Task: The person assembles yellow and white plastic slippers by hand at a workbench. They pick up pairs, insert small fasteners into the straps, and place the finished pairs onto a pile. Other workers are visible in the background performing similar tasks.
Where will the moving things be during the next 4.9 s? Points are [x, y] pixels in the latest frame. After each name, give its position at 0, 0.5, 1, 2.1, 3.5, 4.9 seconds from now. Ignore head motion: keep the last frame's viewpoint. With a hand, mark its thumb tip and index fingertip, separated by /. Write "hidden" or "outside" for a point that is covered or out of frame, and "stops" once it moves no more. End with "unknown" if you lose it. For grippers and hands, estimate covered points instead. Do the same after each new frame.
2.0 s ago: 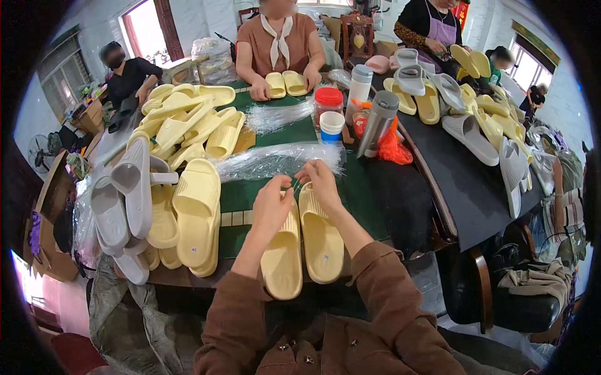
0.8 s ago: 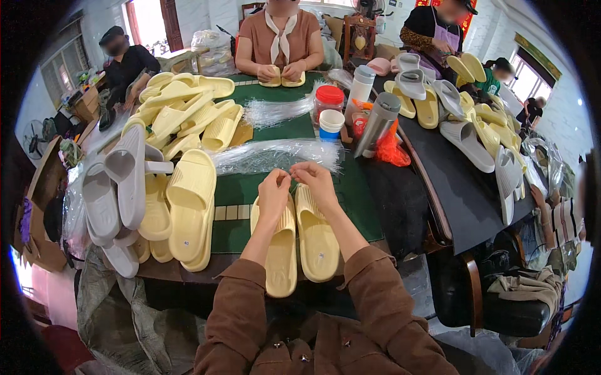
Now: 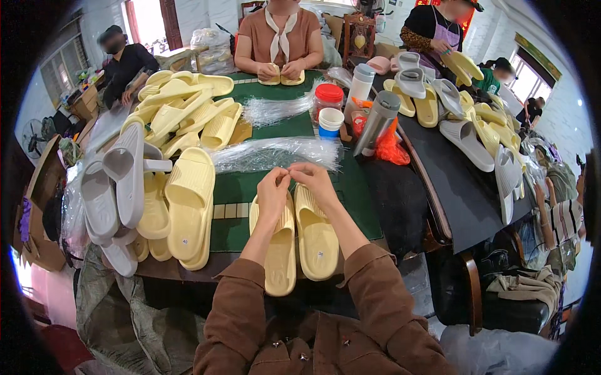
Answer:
yellow slipper: [278, 247] [278, 247] [278, 247] [278, 247] [278, 247] [275, 232]
left hand: [288, 175]/[288, 175] [288, 171]/[284, 171] [286, 174]/[285, 172] [284, 178]/[284, 166] [280, 174]/[285, 172] [280, 253]/[278, 234]
right hand: [292, 173]/[290, 168] [292, 176]/[288, 173] [293, 170]/[289, 168] [303, 161]/[295, 162] [392, 132]/[381, 128] [311, 188]/[311, 189]

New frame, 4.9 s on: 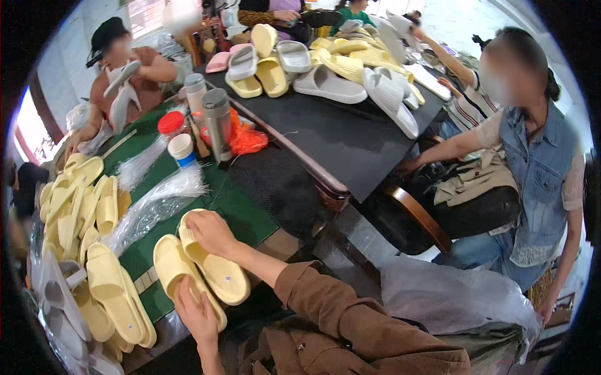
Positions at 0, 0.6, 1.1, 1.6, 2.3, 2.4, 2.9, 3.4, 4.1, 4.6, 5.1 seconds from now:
light gray slipper: [387, 92] [387, 92] [387, 92] [387, 92] [388, 92] [397, 91] [408, 76] [358, 79] [314, 131] [330, 162] [321, 135]
light gray slipper: [400, 114] [400, 114] [400, 114] [400, 114] [400, 114] [400, 114] [390, 98] [349, 112] [291, 143] [309, 132] [315, 111]
left hand: [199, 294]/[187, 280] [208, 278]/[189, 252] [205, 272]/[190, 253] [209, 273]/[193, 251] stops
right hand: [191, 222]/[193, 223] [189, 221]/[193, 223] [190, 224]/[193, 224] [236, 171]/[230, 178] [396, 94]/[399, 100] [402, 91]/[402, 97] [429, 80]/[425, 82] [388, 76]/[382, 77] [343, 125]/[344, 128] [347, 154]/[353, 158] [323, 127]/[328, 133]

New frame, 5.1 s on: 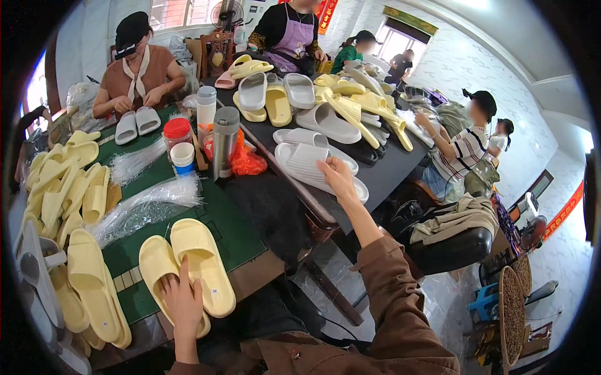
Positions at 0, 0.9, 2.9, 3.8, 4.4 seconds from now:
light gray slipper: [315, 168] [310, 169] [306, 184] stops
light gray slipper: [313, 145] [310, 143] [323, 169] stops
left hand: [195, 283]/[181, 259] [196, 283]/[182, 259] [203, 283]/[192, 265] [203, 280]/[191, 263] [209, 280]/[192, 262]
right hand: [317, 161]/[321, 167] [321, 155]/[317, 147] [365, 152]/[360, 142] [187, 229]/[124, 242] [193, 242]/[183, 243]

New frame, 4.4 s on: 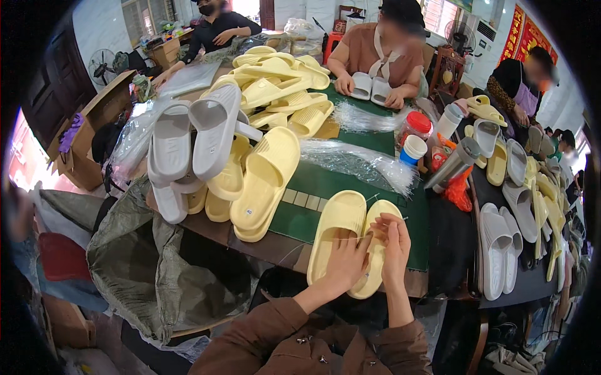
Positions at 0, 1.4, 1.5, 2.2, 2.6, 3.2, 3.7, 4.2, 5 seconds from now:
left hand: [367, 256]/[369, 232] [334, 265]/[342, 269] [338, 268]/[346, 272] [354, 266]/[361, 261] [332, 266]/[339, 256] [356, 256]/[348, 233] [366, 254]/[352, 240] [369, 246]/[354, 240] [373, 242]/[356, 238]
right hand: [394, 222]/[383, 215] [391, 247]/[390, 238] [386, 247]/[383, 238] [369, 246]/[360, 250] [382, 255]/[381, 237] [374, 252]/[376, 245] [371, 233]/[369, 235] [376, 244]/[375, 237] [373, 197]/[371, 195]

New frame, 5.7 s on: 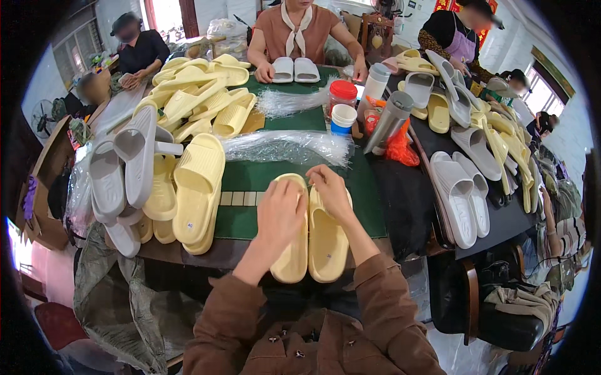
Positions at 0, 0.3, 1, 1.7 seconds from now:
left hand: [303, 198]/[299, 191] [309, 174]/[308, 169] [304, 172]/[303, 174] [305, 174]/[304, 175]

